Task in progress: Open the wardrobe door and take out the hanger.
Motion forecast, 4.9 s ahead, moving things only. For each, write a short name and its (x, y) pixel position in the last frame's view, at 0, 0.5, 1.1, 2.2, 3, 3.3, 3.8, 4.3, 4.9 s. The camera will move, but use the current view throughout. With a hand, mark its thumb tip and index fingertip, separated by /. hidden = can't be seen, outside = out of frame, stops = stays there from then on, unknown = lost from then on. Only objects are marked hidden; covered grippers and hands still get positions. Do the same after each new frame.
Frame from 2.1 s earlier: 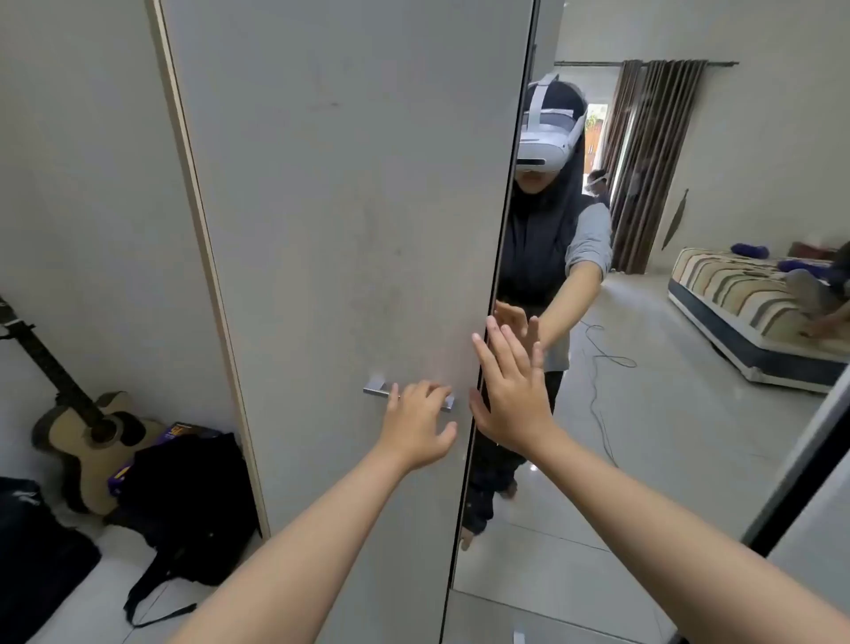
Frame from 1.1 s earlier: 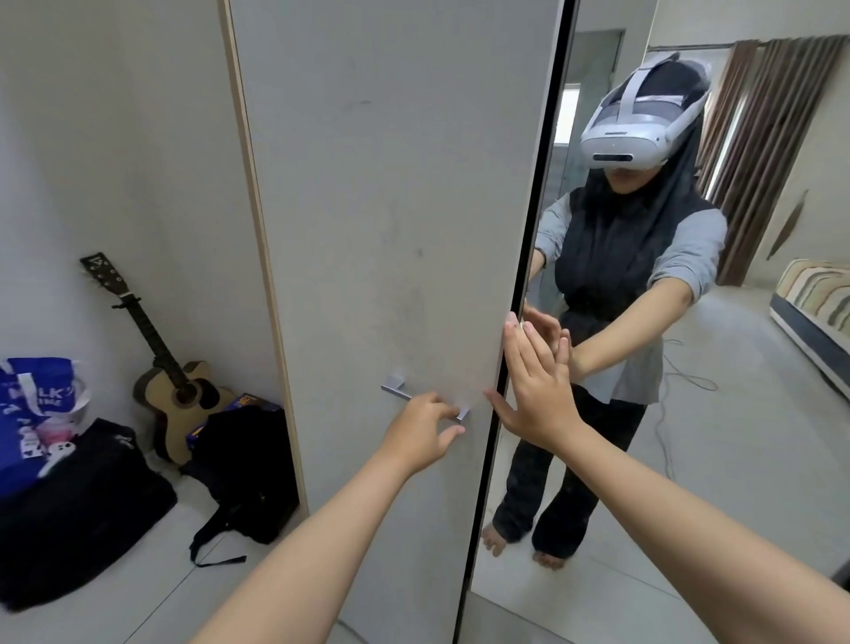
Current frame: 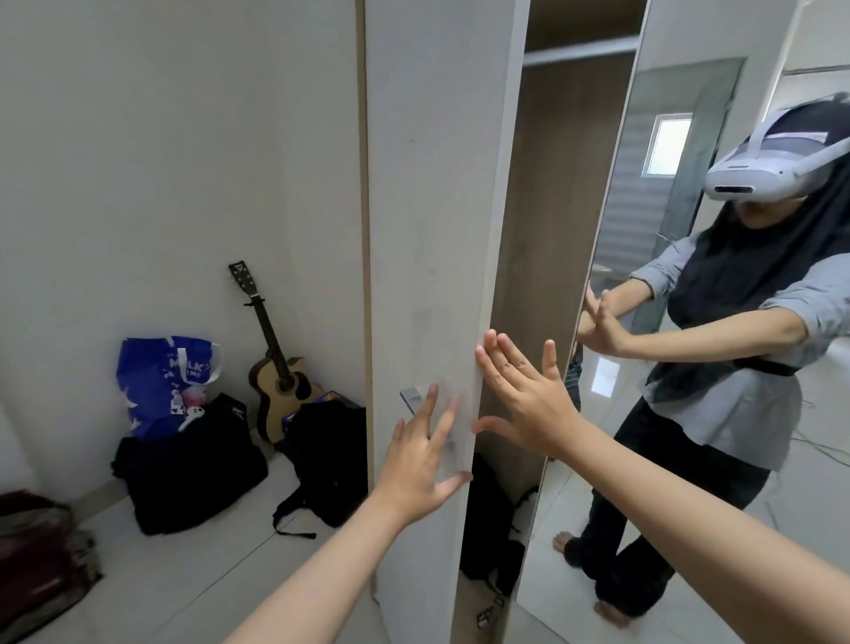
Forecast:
white wardrobe door: (428, 312) (367, 284) (283, 229) (282, 237) (313, 55) stops
left hand: (474, 471)/(453, 393) (377, 487)/(348, 393) (188, 405)/(148, 329) (173, 336)/(135, 274) (432, 157)/(423, 125) (445, 140)/(437, 114) (456, 144)/(456, 85) (438, 155)/(450, 107) (430, 141)/(450, 97)
right hand: (468, 412)/(481, 341) (361, 359)/(347, 266) (163, 330)/(146, 231) (172, 260)/(164, 211) (464, 161)/(472, 135) (471, 141)/(479, 123) (453, 144)/(477, 108) (455, 159)/(471, 110) (453, 155)/(466, 109)

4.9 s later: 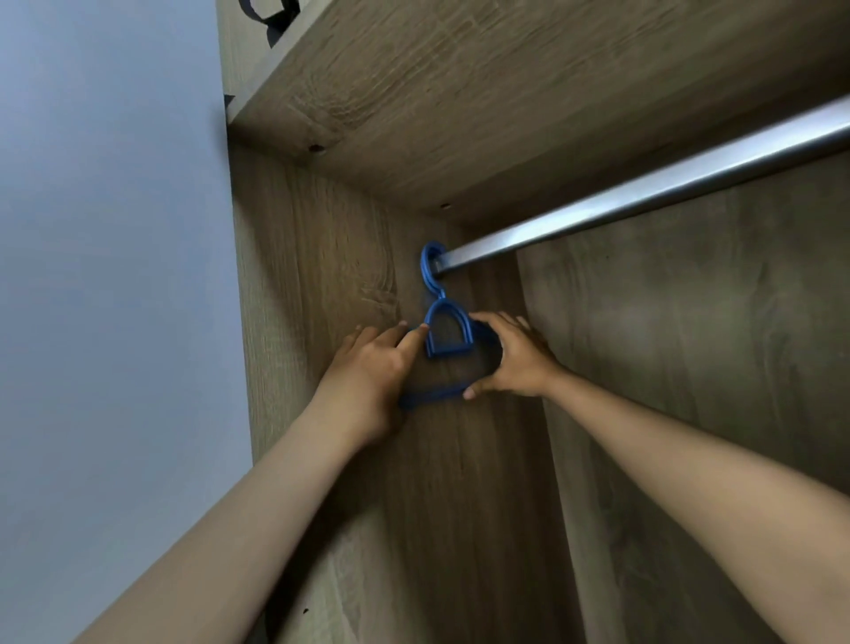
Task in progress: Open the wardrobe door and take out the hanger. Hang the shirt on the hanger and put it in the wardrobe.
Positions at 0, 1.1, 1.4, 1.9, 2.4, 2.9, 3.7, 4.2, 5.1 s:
blue plastic hanger: (449, 337) (441, 293) (424, 311) hidden hidden hidden hidden hidden hidden
left hand: (407, 393)/(433, 307) (369, 366)/(363, 280) (313, 396)/(318, 293) unknown
right hand: (462, 396)/(467, 317) (454, 360)/(466, 268) (438, 395)/(455, 283) unknown

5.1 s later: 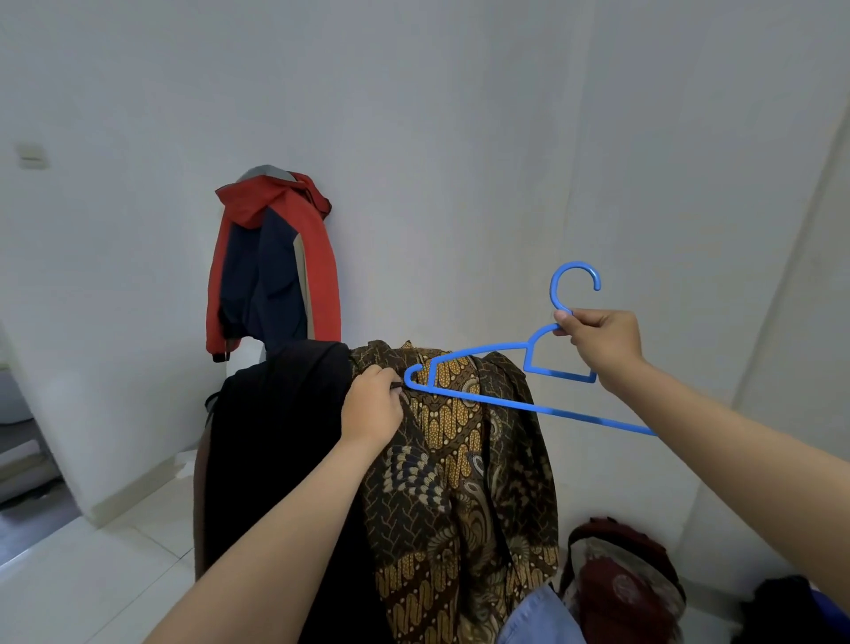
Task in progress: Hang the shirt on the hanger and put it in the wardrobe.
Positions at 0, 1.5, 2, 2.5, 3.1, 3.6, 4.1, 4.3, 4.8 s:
blue plastic hanger: (560, 363) (574, 356) (590, 345) (578, 349) (568, 334) (535, 334) (500, 351) (514, 367) (517, 377)
brown batik shirt: (458, 491) (446, 482) (440, 477) (441, 473) (431, 470) (436, 466) (409, 501) (408, 499) (400, 506)
left hand: (394, 384)/(399, 381) (412, 368)/(390, 379) (393, 350)/(367, 356) (386, 376)/(400, 327) (370, 350)/(366, 343) (324, 360)/(342, 332) (380, 326)/(426, 278) (412, 330)/(445, 271) (482, 301)/(506, 289)
right hand: (556, 309)/(554, 312) (574, 300)/(571, 307) (591, 289)/(588, 295) (577, 296)/(574, 301) (570, 276)/(568, 281) (532, 275)/(525, 278) (491, 273)/(488, 304) (512, 281)/(506, 305) (533, 285)/(528, 299)

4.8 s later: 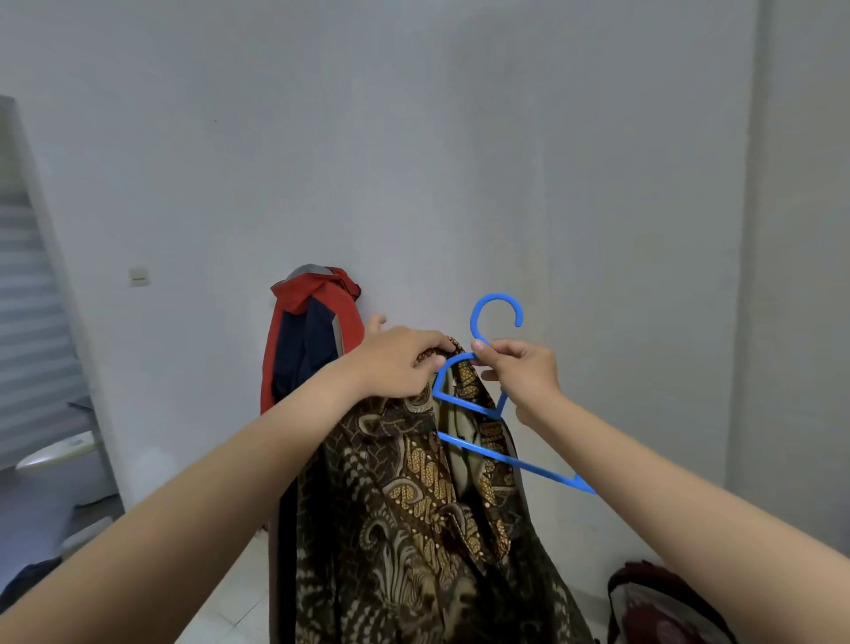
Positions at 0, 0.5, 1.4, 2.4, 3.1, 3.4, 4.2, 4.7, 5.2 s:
blue plastic hanger: (471, 393) (476, 388) (426, 352) (413, 345) (407, 354) (418, 357) (446, 346) (433, 342) (394, 288)
brown batik shirt: (425, 518) (418, 519) (410, 517) (423, 496) (420, 505) (429, 510) (428, 498) (421, 504) (390, 474)
left hand: (443, 352)/(459, 344) (448, 373)/(469, 360) (398, 344)/(416, 325) (379, 338)/(393, 308) (375, 346)/(392, 321) (384, 348)/(403, 324) (420, 336)/(441, 312) (405, 329)/(423, 299) (353, 269)/(374, 235)
right hand: (474, 341)/(474, 349) (475, 336)/(474, 342) (497, 447)/(500, 440) (569, 375)/(576, 344) (584, 399)/(564, 383) (602, 383)/(582, 373) (519, 371)/(515, 355) (477, 322)/(475, 305) (446, 277)/(438, 257)

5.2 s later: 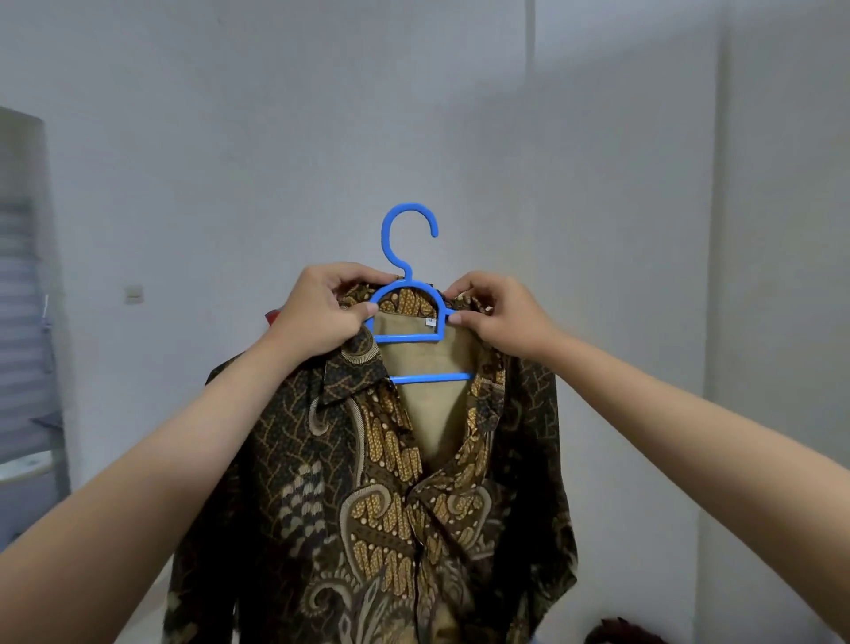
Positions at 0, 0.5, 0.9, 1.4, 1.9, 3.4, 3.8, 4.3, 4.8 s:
blue plastic hanger: (406, 324) (432, 302) (422, 356) outside hidden hidden hidden hidden hidden
brown batik shirt: (392, 491) (434, 479) (431, 587) outside hidden hidden hidden hidden hidden
left hand: (373, 305)/(395, 278) (344, 292)/(360, 275) (317, 346)/(348, 350) outside/(191, 564) unknown
right hand: (451, 317)/(446, 300) (471, 287)/(465, 266) (481, 337)/(452, 300) (548, 614)/(442, 538) unknown

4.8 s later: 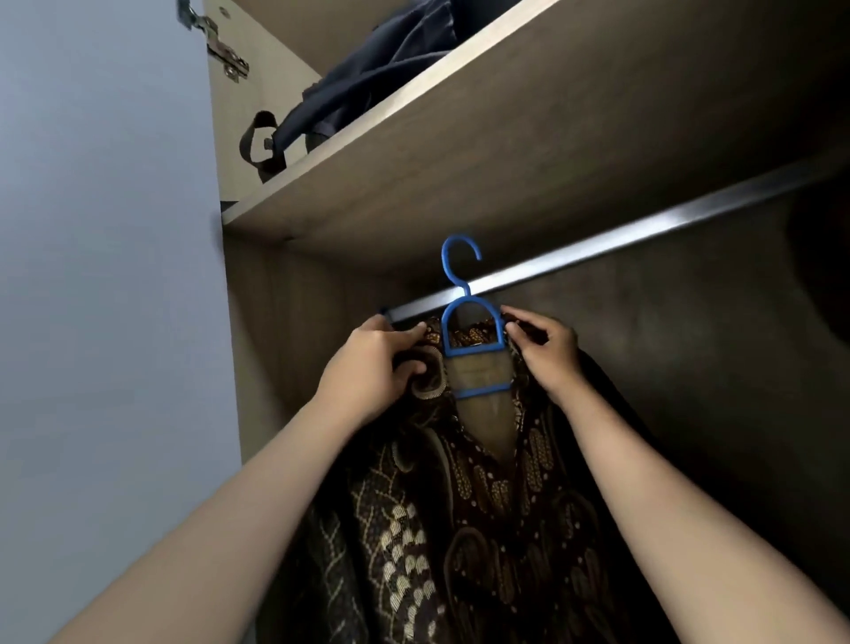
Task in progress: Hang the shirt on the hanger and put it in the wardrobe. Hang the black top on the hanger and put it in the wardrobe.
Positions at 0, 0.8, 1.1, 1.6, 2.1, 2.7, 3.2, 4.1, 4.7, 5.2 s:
blue plastic hanger: (473, 337) (484, 362) (511, 352) (522, 354) stops
blue plastic hanger: hidden (393, 383) (393, 383) (393, 383) (393, 383) (395, 385) (395, 384) (364, 350) (337, 351) (6, 444)
brown batik shirt: (465, 511) (492, 504) (521, 497) (535, 522) (494, 520) stops
left hand: (422, 359)/(423, 316) (447, 384)/(447, 350) (461, 377)/(481, 349) (480, 369)/(484, 341) (377, 382)/(381, 368) (362, 421)/(361, 389) (343, 433)/(355, 378) (326, 417)/(304, 389) (263, 424)/(238, 400) unknown
right hand: (507, 326)/(501, 307) (512, 351)/(506, 341) (540, 342)/(534, 334) (552, 341)/(544, 325) (421, 310)/(412, 294) (402, 379)/(414, 336) (407, 390)/(405, 355) (365, 371)/(374, 317) (341, 380)/(353, 318) (61, 489)/(149, 344)

